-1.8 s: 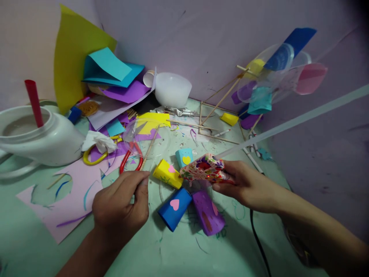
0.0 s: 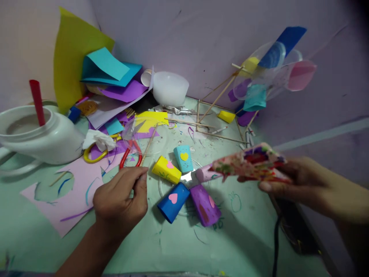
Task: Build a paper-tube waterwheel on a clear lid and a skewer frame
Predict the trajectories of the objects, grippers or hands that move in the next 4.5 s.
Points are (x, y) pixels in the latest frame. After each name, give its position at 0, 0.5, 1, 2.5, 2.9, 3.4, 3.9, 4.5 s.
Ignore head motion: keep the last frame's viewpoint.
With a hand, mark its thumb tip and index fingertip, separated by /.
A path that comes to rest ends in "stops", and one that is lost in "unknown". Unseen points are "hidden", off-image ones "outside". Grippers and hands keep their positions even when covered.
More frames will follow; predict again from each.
floral hot glue gun: (254, 164) (229, 143) stops
clear round plastic lid: (135, 138) (135, 138) (131, 128) (198, 183) (196, 183) (197, 184) (197, 182) (199, 181)
wooden skewer: (147, 152) (152, 145) (154, 152) stops
left hand: (142, 175)/(148, 171) (143, 171)/(144, 167) (131, 147)/(122, 159) (171, 180)/(159, 196) (172, 179)/(161, 197) (170, 178)/(158, 200) (170, 176)/(163, 196) (172, 179)/(162, 197)
right hand: (256, 186)/(257, 179) (229, 147)/(228, 149) (247, 148)/(247, 141) (225, 176)/(221, 172) (223, 177)/(219, 175) (223, 176)/(219, 174) (227, 175)/(222, 174) (234, 180)/(229, 176)

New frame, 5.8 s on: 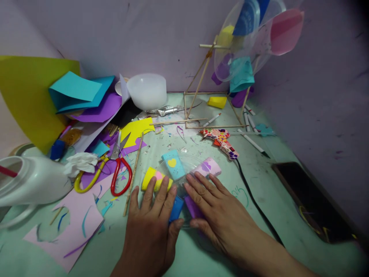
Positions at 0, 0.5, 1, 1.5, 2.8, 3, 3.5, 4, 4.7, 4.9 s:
left hand: (176, 215)/(176, 187) (177, 214)/(176, 187) (165, 207)/(168, 186) (167, 205)/(167, 186) (142, 203)/(145, 192) (143, 204)/(147, 197) (170, 216)/(180, 203) (177, 211)/(183, 192) (181, 231)/(187, 217) (180, 230)/(188, 216)
right hand: (190, 218)/(183, 186) (189, 214)/(183, 186) (186, 215)/(182, 185) (184, 215)/(182, 185) (261, 181)/(245, 169) (263, 183)/(254, 173) (241, 202)/(231, 199) (205, 218)/(192, 202) (245, 158)/(243, 159) (238, 146)/(244, 147)

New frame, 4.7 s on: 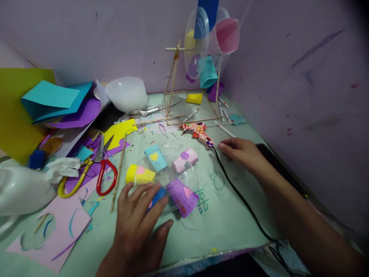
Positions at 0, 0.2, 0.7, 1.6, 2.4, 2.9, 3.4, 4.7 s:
floral hot glue gun: (198, 132) (198, 132) (197, 133) (213, 117) (197, 147) (210, 144) (219, 156) (217, 154)
clear round plastic lid: (165, 178) (165, 178) (165, 178) (165, 177) (165, 179) (159, 179) (137, 173) (137, 174)
left hand: (163, 215)/(166, 201) (163, 214)/(167, 201) (158, 208)/(167, 198) (160, 212)/(167, 199) (138, 191)/(136, 195) (129, 195)/(124, 197) (110, 194)/(104, 192) (110, 197)/(104, 196)
right hand: (218, 145)/(218, 147) (212, 136)/(219, 137) (200, 139)/(204, 142) (211, 139)/(207, 132) (191, 173)/(197, 165) (202, 169)/(205, 162) (222, 172)/(217, 162) (219, 170)/(215, 154)

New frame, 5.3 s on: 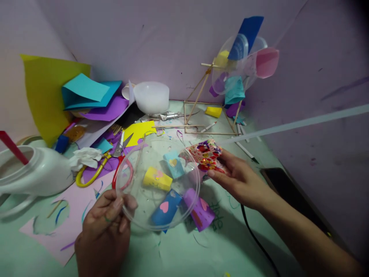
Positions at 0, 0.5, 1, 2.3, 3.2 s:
floral hot glue gun: (206, 155) (196, 161) (201, 155) (177, 169) (190, 203)
clear round plastic lid: (157, 182) (162, 185) (163, 186) (164, 189) (175, 195)
right hand: (206, 171)/(199, 150) (199, 173)/(193, 157) (201, 169)/(196, 151) (180, 181)/(174, 166) (202, 218)/(184, 197)

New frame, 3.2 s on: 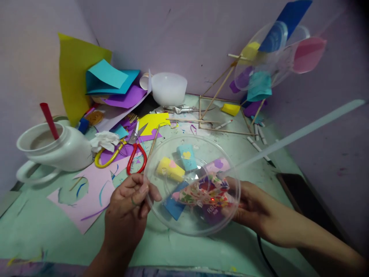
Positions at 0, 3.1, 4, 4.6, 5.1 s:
floral hot glue gun: (206, 194) (286, 174) (240, 142) stops
clear round plastic lid: (193, 184) (202, 196) (203, 194) (209, 182) (204, 178)
left hand: (152, 187)/(146, 184) (166, 188)/(158, 190) (168, 190)/(158, 188) (175, 178)/(172, 182) (175, 173)/(171, 184)
right hand: (220, 209)/(200, 187) (295, 191)/(280, 187) (252, 146)/(253, 142) (233, 170)/(233, 172) (227, 167)/(223, 166)

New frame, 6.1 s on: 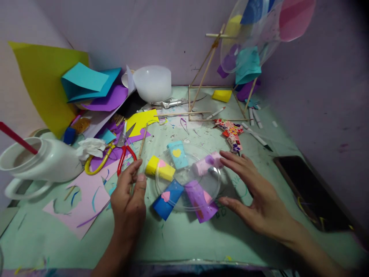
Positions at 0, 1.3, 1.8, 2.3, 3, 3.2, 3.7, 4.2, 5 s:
clear round plastic lid: (187, 178) (187, 178) (189, 170) (187, 169) (187, 174) stops
left hand: (142, 173)/(139, 162) (147, 177)/(147, 165) (200, 196)/(202, 171) (194, 193)/(203, 172) (169, 185)/(180, 172) (160, 187)/(175, 176) (160, 188)/(173, 177) (161, 188)/(173, 177) (148, 168)/(147, 162)
right hand: (220, 195)/(220, 162) (237, 181)/(227, 168) (252, 167)/(241, 157) (234, 169)/(221, 157) (198, 191)/(190, 178) (197, 191)/(190, 179) (197, 192)/(189, 179) (197, 193)/(189, 180) (210, 185)/(203, 176)

